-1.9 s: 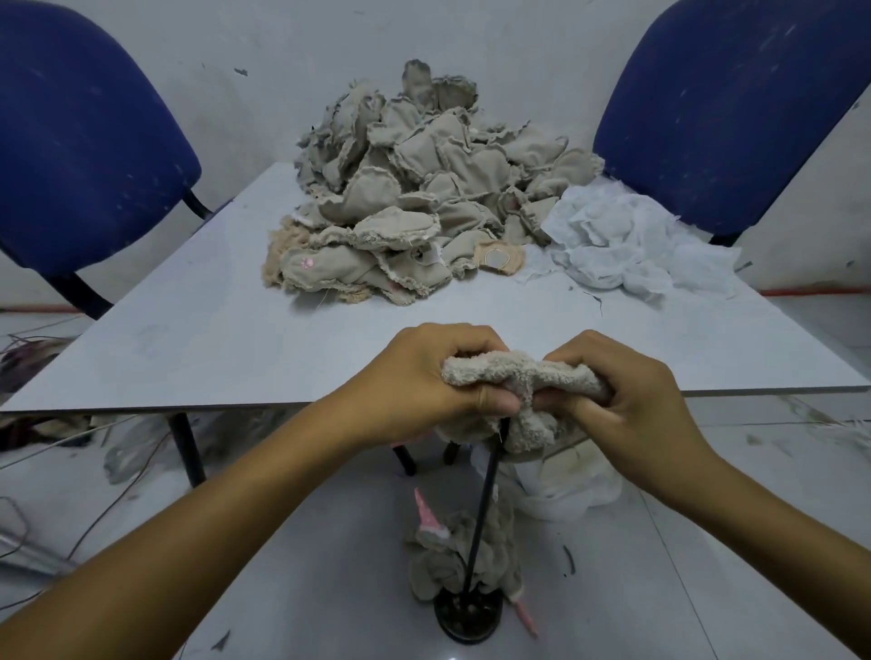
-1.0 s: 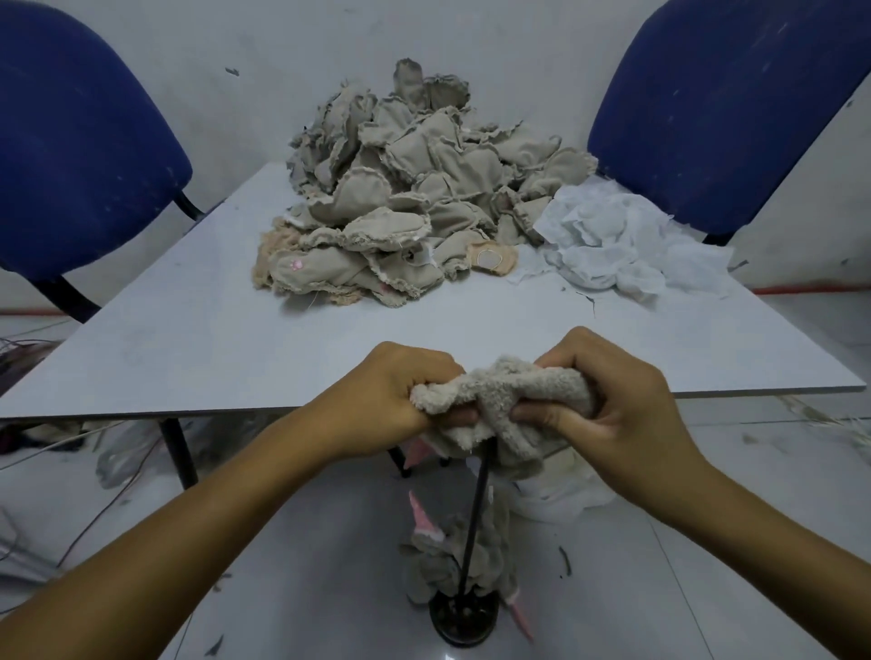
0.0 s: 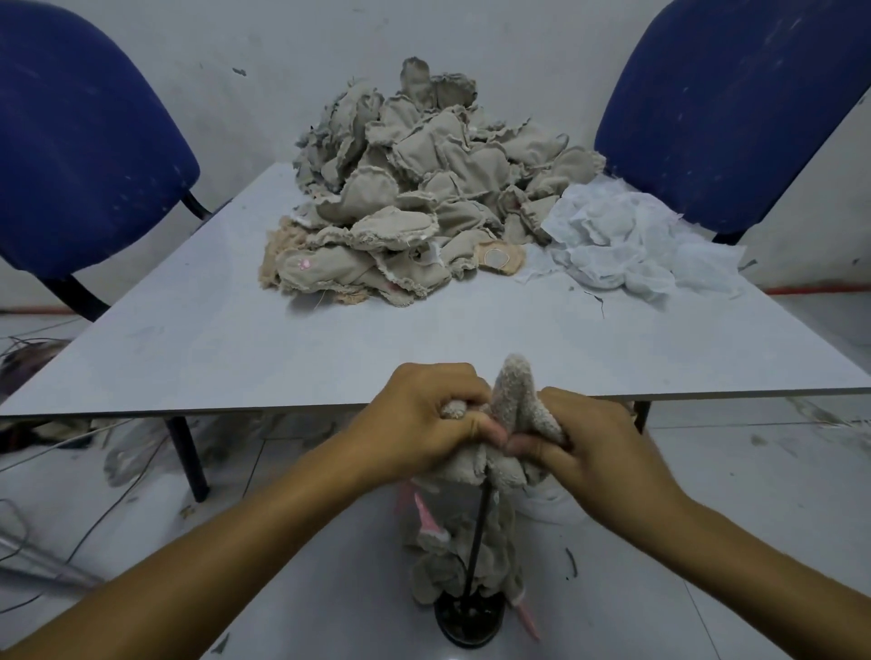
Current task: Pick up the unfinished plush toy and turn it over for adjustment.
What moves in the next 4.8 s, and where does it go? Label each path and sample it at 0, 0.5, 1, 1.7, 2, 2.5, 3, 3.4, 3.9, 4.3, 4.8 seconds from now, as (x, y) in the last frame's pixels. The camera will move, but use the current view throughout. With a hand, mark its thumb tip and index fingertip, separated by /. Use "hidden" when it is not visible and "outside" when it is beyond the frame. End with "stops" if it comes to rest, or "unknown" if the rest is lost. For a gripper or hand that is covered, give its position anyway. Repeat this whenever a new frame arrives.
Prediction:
fuzzy grey plush toy with pink hat: (504, 425) (511, 404) (512, 415) (511, 409) (501, 421) (491, 419) (494, 428) (502, 383) (494, 397) (493, 421) (492, 411)
left hand: (497, 421)/(474, 421) (496, 427)/(492, 407) (523, 403)/(500, 378) (504, 432)/(514, 408) (517, 410)/(510, 376) (469, 435)/(463, 406) (516, 429)/(501, 403) (481, 375)/(485, 340) (487, 387)/(498, 367) (489, 421)/(484, 403) (488, 417)/(497, 388)
right hand: (495, 446)/(526, 446) (509, 390)/(537, 317) (507, 403)/(518, 372) (501, 381)/(517, 338) (507, 402)/(511, 359) (505, 424)/(510, 401) (495, 449)/(501, 423) (544, 390)/(543, 355) (517, 401)/(517, 378) (510, 445)/(533, 439) (507, 415)/(524, 394)

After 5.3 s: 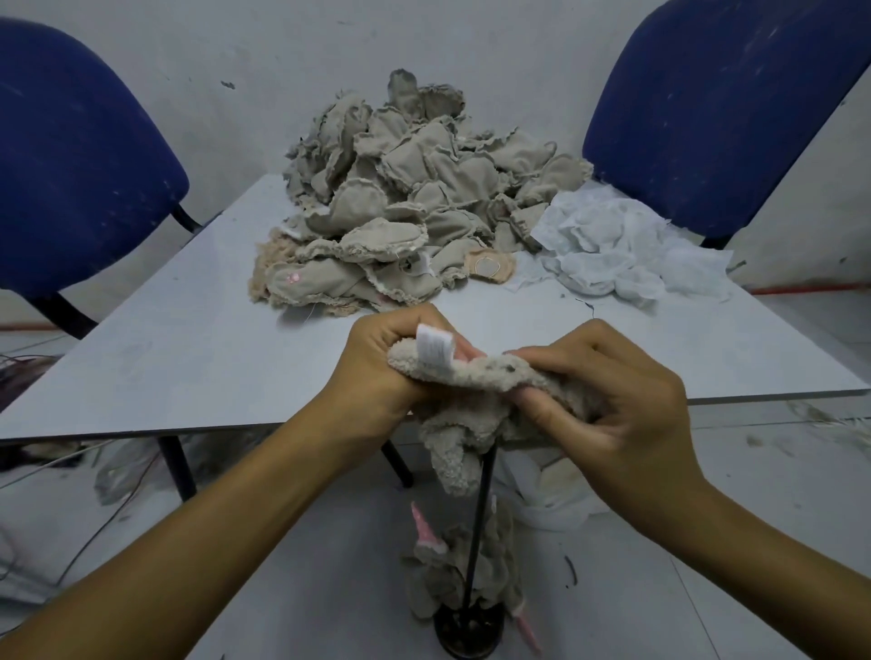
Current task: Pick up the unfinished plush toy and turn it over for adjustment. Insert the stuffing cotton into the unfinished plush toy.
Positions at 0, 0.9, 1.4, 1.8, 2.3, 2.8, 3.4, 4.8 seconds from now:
fuzzy grey plush toy with pink hat: (479, 404) (478, 412) (483, 419) (486, 402) (485, 416) (483, 408) (499, 351) (498, 362)
left hand: (482, 383)/(471, 371) (501, 385)/(471, 356) (481, 400)/(477, 375) (490, 374)/(493, 347) (495, 403)/(489, 389) (480, 376)/(478, 375) (494, 332)/(501, 328) (487, 333)/(491, 335)
right hand: (518, 384)/(511, 351) (494, 412)/(508, 385) (496, 397)/(499, 367) (507, 384)/(510, 343) (503, 404)/(506, 384) (498, 412)/(515, 380) (570, 290)/(562, 270) (541, 270)/(551, 241)

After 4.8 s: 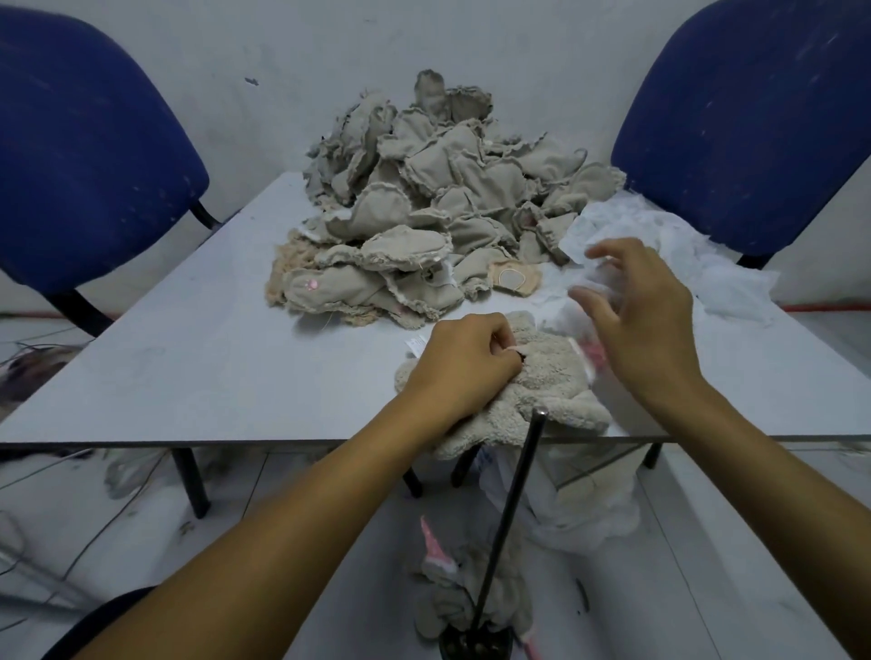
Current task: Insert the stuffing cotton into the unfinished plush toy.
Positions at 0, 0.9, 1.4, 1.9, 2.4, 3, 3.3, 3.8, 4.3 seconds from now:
fuzzy grey plush toy with pink hat: (524, 384) (497, 393) (497, 389) (503, 390) (499, 388) (506, 386) (499, 393) (504, 389) (517, 388)
white stuffing cotton wad: (603, 276) (540, 353) (527, 354) (523, 358) (523, 365) hidden hidden hidden hidden
left hand: (512, 352)/(517, 355) (504, 344)/(497, 334) (501, 333)/(491, 326) (504, 336)/(500, 328) (507, 333)/(501, 326) (525, 338)/(509, 321) (493, 356)/(514, 293) (510, 360)/(523, 333) (517, 383)/(539, 327)
right hand: (574, 288)/(586, 257) (510, 356)/(521, 332) (514, 360)/(510, 325) (513, 352)/(523, 339) (503, 365)/(505, 345) (551, 340)/(552, 309) (507, 360)/(504, 311) (525, 348)/(516, 330) (540, 336)/(535, 308)

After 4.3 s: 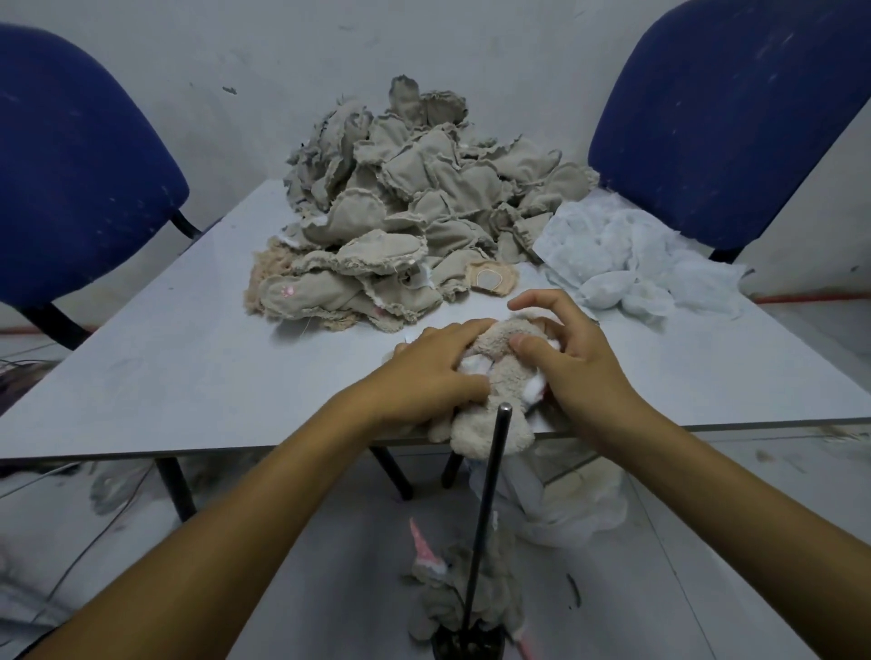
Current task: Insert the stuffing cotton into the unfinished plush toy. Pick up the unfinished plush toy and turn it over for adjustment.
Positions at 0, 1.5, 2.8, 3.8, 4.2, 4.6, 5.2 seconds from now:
fuzzy grey plush toy with pink hat: (493, 385) (477, 357) (483, 319) (447, 584) stops
inside-out grey plush toy shell: (401, 295) (401, 295) hidden (410, 301) (411, 303) (423, 314) (427, 246)
left hand: (491, 380)/(513, 325) (463, 338)/(467, 256) (465, 266)/(450, 227) (413, 329)/(409, 283) (399, 308)/(397, 309) (409, 321)/(420, 296) (411, 262)/(411, 255)
right hand: (513, 333)/(506, 307) (500, 338)/(497, 271) (518, 256)/(528, 204) (461, 372)/(447, 371) (466, 367)/(448, 355) (451, 326)/(432, 290) (481, 238)/(491, 219)

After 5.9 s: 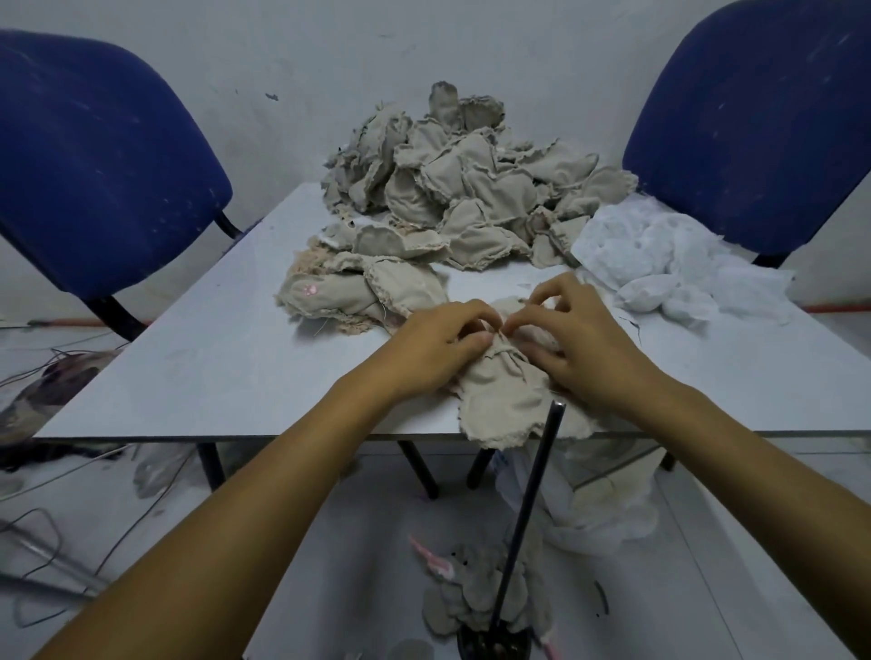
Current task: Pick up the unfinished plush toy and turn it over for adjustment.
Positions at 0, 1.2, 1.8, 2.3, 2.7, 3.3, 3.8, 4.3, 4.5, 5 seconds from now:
inside-out grey plush toy shell: (506, 374) (506, 368) (526, 359) (515, 355) (531, 347) (560, 350) (543, 428) (559, 385) (579, 321) (567, 345)
left hand: (490, 332)/(502, 321) (503, 299)/(502, 314) (540, 320)/(520, 343) (498, 331)/(506, 355) (512, 364)/(502, 353) (553, 355)/(522, 381) (510, 474)/(511, 468) (524, 414)/(524, 417) (555, 365)/(552, 351) (575, 363)/(553, 335)
right hand: (516, 345)/(506, 334) (519, 356)/(503, 340) (526, 317)/(523, 350) (509, 364)/(523, 369) (531, 365)/(538, 358) (580, 407)/(578, 368) (554, 475)/(564, 471) (570, 405)/(593, 396) (572, 348)/(600, 334) (564, 320)/(577, 337)

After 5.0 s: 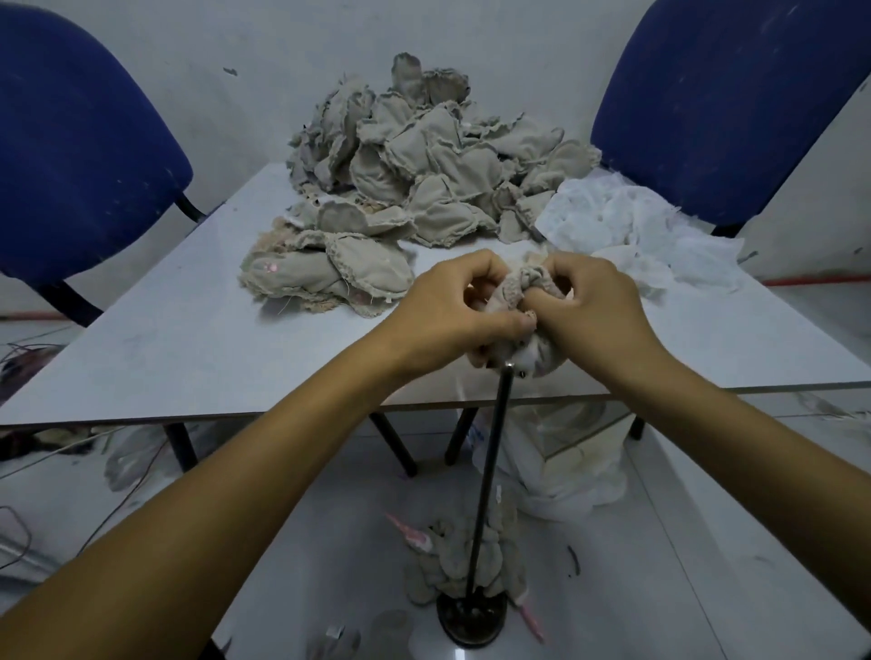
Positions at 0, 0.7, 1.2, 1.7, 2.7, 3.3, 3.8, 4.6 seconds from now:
inside-out grey plush toy shell: (524, 313) (516, 348) (505, 314) (502, 406) (530, 245) (515, 343) (488, 335) (502, 340)
left hand: (530, 329)/(509, 303) (513, 342)/(509, 336) (482, 311)/(469, 313) (471, 461)/(468, 463) (492, 317)/(490, 297) (505, 336)/(494, 326) (483, 309)/(469, 313) (481, 342)/(481, 329)
right hand: (522, 290)/(535, 305) (529, 324)/(552, 337) (514, 338)/(517, 334) (514, 466)/(518, 467) (517, 333)/(531, 312) (511, 314)/(536, 330) (494, 323)/(516, 339) (506, 323)/(524, 340)

